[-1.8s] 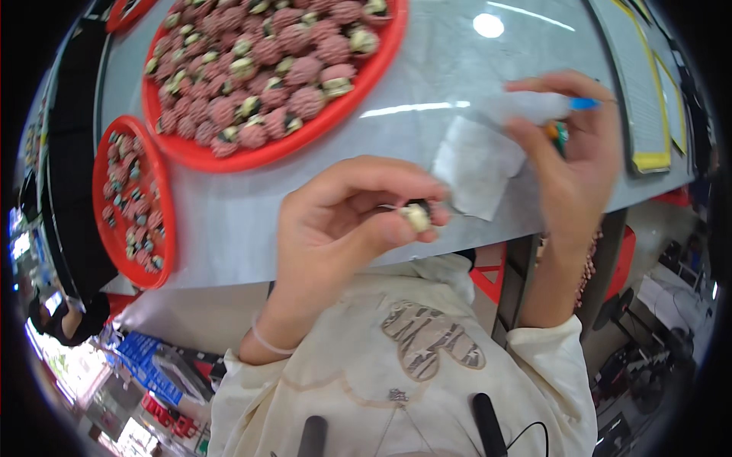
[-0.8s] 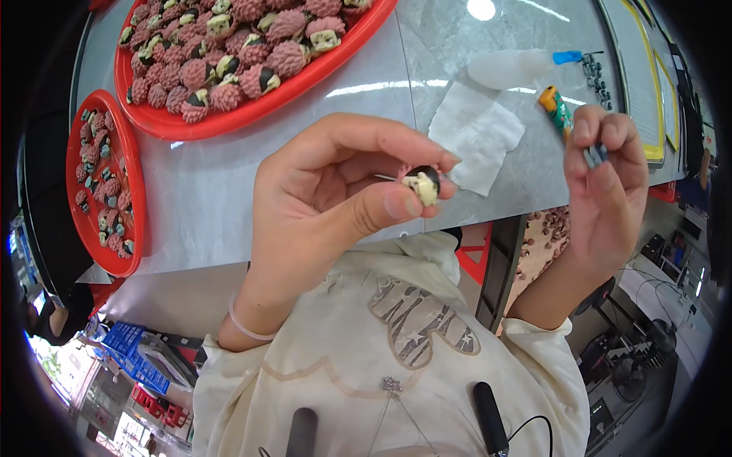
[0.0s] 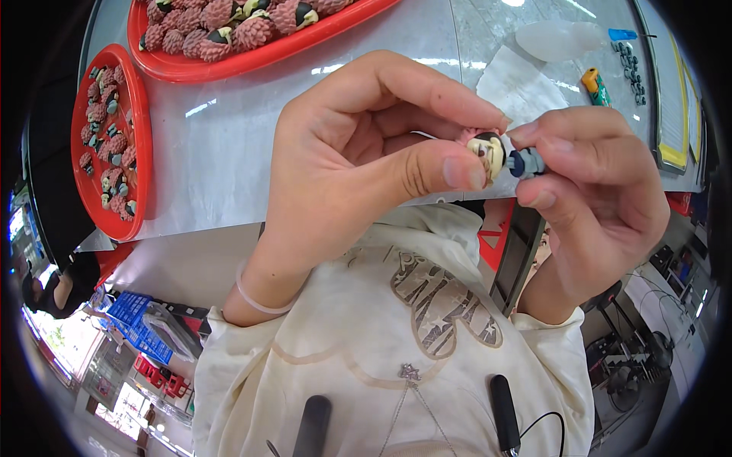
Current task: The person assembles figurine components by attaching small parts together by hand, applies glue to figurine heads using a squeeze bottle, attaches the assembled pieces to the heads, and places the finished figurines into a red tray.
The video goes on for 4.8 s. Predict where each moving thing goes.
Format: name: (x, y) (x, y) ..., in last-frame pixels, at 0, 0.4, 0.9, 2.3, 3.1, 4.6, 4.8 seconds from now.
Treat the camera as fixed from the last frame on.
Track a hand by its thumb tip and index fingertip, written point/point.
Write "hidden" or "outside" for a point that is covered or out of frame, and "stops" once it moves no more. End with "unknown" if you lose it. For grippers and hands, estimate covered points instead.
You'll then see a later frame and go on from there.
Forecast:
white squeeze glue bottle with blue nozzle: (563, 40) (563, 40) (563, 40) (548, 36) (566, 65) (635, 170) (640, 173)
pink and cream figurine head: (485, 154) (482, 160) (470, 140) hidden hidden hidden hidden
small blue-grey figurine body: (526, 163) (511, 167) (495, 141) hidden hidden hidden hidden
pink and cream figurine head: hidden hidden hidden (384, 71) (461, 114) (464, 117) (465, 118)
left hand: (484, 172)/(465, 103) (488, 194)/(471, 125) (479, 171)/(477, 120) (406, 129)/(378, 47) (472, 137)/(461, 86) (489, 136)/(475, 81) (488, 138)/(472, 82)
right hand: (521, 202)/(552, 156) (501, 184)/(537, 161) (486, 172)/(503, 145) (562, 58)/(576, 25) (568, 80)/(573, 44) (656, 226)/(653, 130) (661, 220)/(667, 123)

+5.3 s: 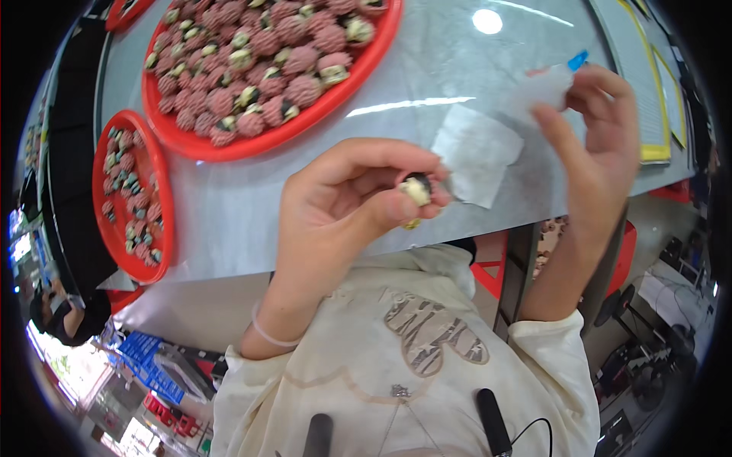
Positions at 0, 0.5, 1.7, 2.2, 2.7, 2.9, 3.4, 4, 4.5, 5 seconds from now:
white squeeze glue bottle with blue nozzle: (540, 94) (504, 89) stops
pink and cream figurine head: (415, 189) (423, 191) (436, 192) (428, 201) (426, 203) (425, 200) (430, 211) (414, 179) (131, 206) hidden
small blue-grey figurine body: hidden hidden (561, 167) (462, 203) (456, 203) (446, 201) (450, 213) (437, 188) hidden hidden
bunch of assembled pink figurines: (132, 197) (132, 197) (132, 197) (132, 197) (132, 197) (132, 197) (132, 197) (132, 197) (132, 197) (147, 170)
left hand: (416, 204)/(422, 160) (424, 206)/(430, 163) (440, 208)/(433, 156) (439, 219)/(429, 161) (430, 224)/(420, 166) (430, 225)/(418, 171) (432, 234)/(425, 186) (425, 213)/(415, 151) (138, 212)/(125, 181) (162, 163)/(131, 127)
right hand: (549, 106)/(573, 71) (601, 90)/(606, 79) (568, 183)/(563, 148) (472, 228)/(489, 182) (456, 214)/(482, 201) (450, 207)/(475, 201) (449, 225)/(471, 212) (433, 235)/(449, 192) (469, 252)/(468, 202) (456, 215)/(454, 194)

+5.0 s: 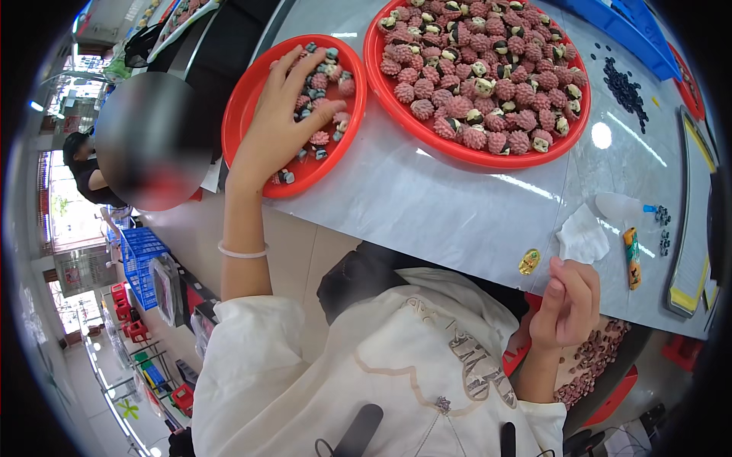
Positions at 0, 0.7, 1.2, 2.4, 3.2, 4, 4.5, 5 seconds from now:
orange and green lighter: (633, 257) (633, 257) (633, 257) (633, 257) (632, 254) (680, 228) (668, 230) (669, 229)
bunch of assembled pink figurines: (316, 101) (296, 129) (297, 133) (295, 138) (317, 117) (308, 118) stops
left hand: (334, 106)/(321, 56) (301, 115)/(288, 95) (288, 162)/(281, 132) (305, 134)/(308, 104) (314, 113)/(305, 81) (308, 122)/(287, 93) (297, 124)/(276, 91) (295, 110)/(275, 90)
right hand: (555, 277)/(560, 262) (550, 270)/(554, 257) (550, 264)/(554, 251) (549, 265)/(551, 252) (632, 258)/(643, 239) (696, 222)/(671, 211) (683, 214)/(661, 235) (685, 209)/(661, 235)

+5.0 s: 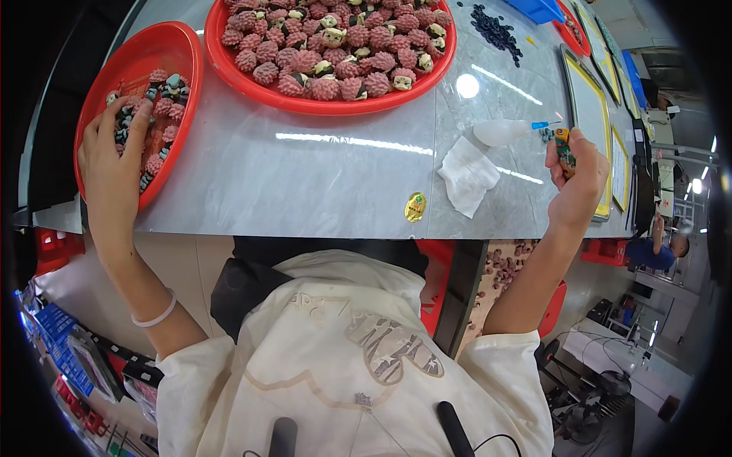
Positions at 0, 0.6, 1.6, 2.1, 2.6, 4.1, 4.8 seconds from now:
orange and green lighter: (565, 152) (565, 152) (531, 169) (570, 161) (564, 149) (557, 150) (524, 156)
left hand: (142, 119)/(123, 101) (143, 126)/(132, 103) (167, 119)/(166, 75) (166, 115)/(162, 72) (164, 114)/(161, 72) (149, 118)/(144, 84) (158, 140)/(149, 118)
right hand: (580, 130)/(556, 159) (581, 129)/(558, 156) (523, 161)/(535, 153) (587, 141)/(553, 146) (580, 125)/(553, 141) (573, 136)/(548, 139) (506, 138)/(516, 112)

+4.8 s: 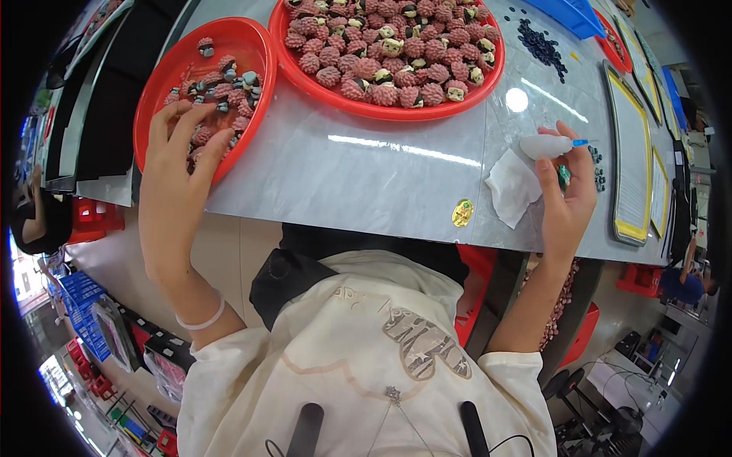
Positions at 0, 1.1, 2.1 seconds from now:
white squeeze glue bottle with blue nozzle: (547, 146) (559, 166) (559, 168)
bunch of assembled pink figurines: (217, 109) (212, 106) (232, 83)
left hand: (219, 133)/(210, 112) (208, 137)/(191, 103) (256, 90)/(240, 47)
right hand: (547, 156)/(558, 130) (559, 160)/(558, 141) (559, 164)/(559, 144)

